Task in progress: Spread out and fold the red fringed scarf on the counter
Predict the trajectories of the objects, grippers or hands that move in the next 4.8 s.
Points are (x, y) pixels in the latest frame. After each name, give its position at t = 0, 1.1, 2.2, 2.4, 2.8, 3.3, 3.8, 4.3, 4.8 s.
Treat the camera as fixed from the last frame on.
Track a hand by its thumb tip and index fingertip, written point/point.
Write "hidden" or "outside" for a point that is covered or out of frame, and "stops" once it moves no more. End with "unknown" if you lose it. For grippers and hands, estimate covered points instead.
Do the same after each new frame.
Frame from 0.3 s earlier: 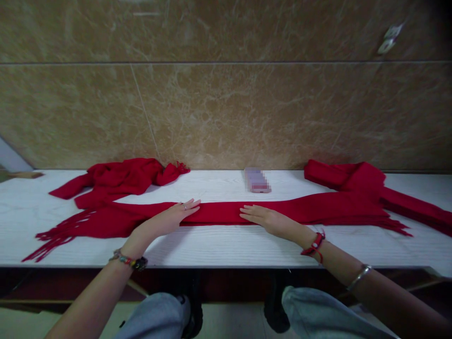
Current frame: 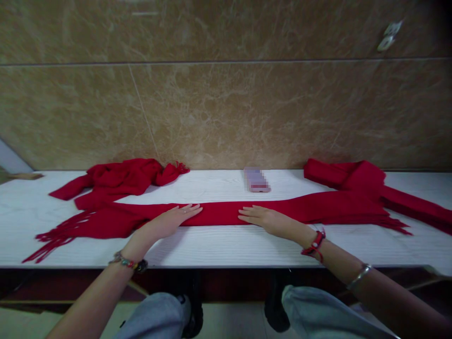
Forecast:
red fringed scarf: (220, 213) (220, 212) (227, 212) (232, 212) (238, 210) (240, 210) (242, 211) (244, 211) (248, 211)
left hand: (174, 219)/(200, 211) (199, 212)/(195, 210) (221, 219)/(223, 207) (222, 217)/(223, 206) (230, 215)/(231, 202) (230, 215)/(230, 202) (237, 216)/(236, 203) (236, 217)/(238, 205) (253, 204)/(252, 201)
right hand: (261, 219)/(237, 219) (254, 230)/(239, 220) (252, 231)/(242, 211) (259, 223)/(258, 204) (261, 218)/(256, 202) (323, 209)/(312, 196) (262, 219)/(255, 203) (270, 221)/(265, 216) (272, 220)/(269, 221)

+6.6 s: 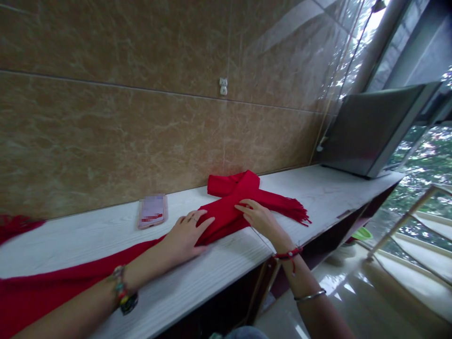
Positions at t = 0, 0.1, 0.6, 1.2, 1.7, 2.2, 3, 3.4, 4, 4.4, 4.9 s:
red fringed scarf: (215, 218) (214, 220) (212, 220) (212, 222) (182, 240) (148, 260) (154, 255) (154, 254) (184, 229) (183, 235) (190, 230)
left hand: (205, 244)/(214, 218) (188, 242)/(205, 223) (184, 232)/(207, 221) (184, 250)/(213, 230) (162, 268)/(166, 238) (69, 301)/(77, 268) (101, 289)/(116, 267) (188, 244)/(194, 239) (174, 239)/(188, 234) (195, 229)/(200, 226) (192, 226)/(198, 224)
right hand: (245, 212)/(234, 206) (245, 210)/(235, 204) (250, 213)/(239, 208) (256, 215)/(241, 210) (214, 218)/(211, 209) (181, 240)/(167, 226) (194, 228)/(187, 227) (207, 230)/(203, 233) (211, 232)/(207, 232) (211, 224)/(209, 226) (221, 221)/(215, 217)

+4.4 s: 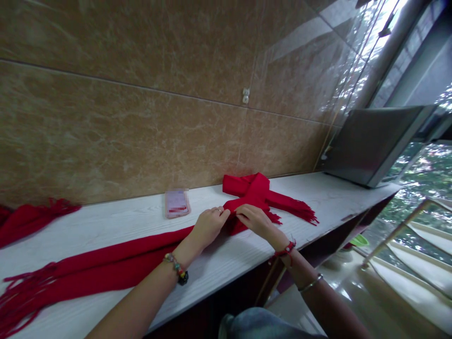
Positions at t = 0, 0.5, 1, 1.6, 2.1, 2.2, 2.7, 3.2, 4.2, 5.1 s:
red fringed scarf: (212, 224) (217, 220) (217, 223) (214, 226) (213, 229) (212, 229) (215, 227) (215, 228) (220, 220) (182, 248)
left hand: (223, 219)/(226, 217) (219, 217)/(224, 215) (224, 218)/(226, 219) (224, 219)/(225, 221) (227, 219)/(229, 220) (226, 219)/(228, 221) (218, 219)/(227, 215) (221, 224)/(230, 221) (215, 224)/(216, 209) (84, 268)/(99, 254)
right hand: (237, 216)/(234, 217) (244, 214)/(238, 211) (240, 216)/(236, 214) (238, 219)/(233, 218) (241, 215)/(235, 215) (240, 217)/(236, 218) (245, 218)/(239, 220) (245, 218)/(239, 219) (247, 223)/(236, 214) (202, 247)/(190, 240)

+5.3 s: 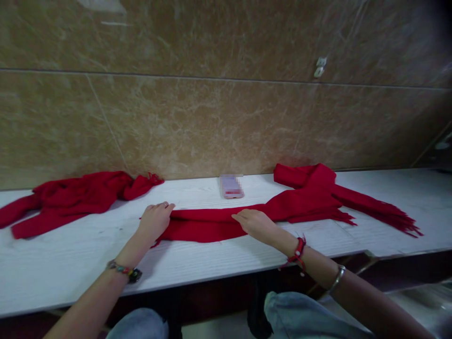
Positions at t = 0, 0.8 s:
left hand: (165, 214)/(174, 208) (169, 232)/(174, 234)
right hand: (242, 223)/(233, 219) (250, 221)/(242, 220)

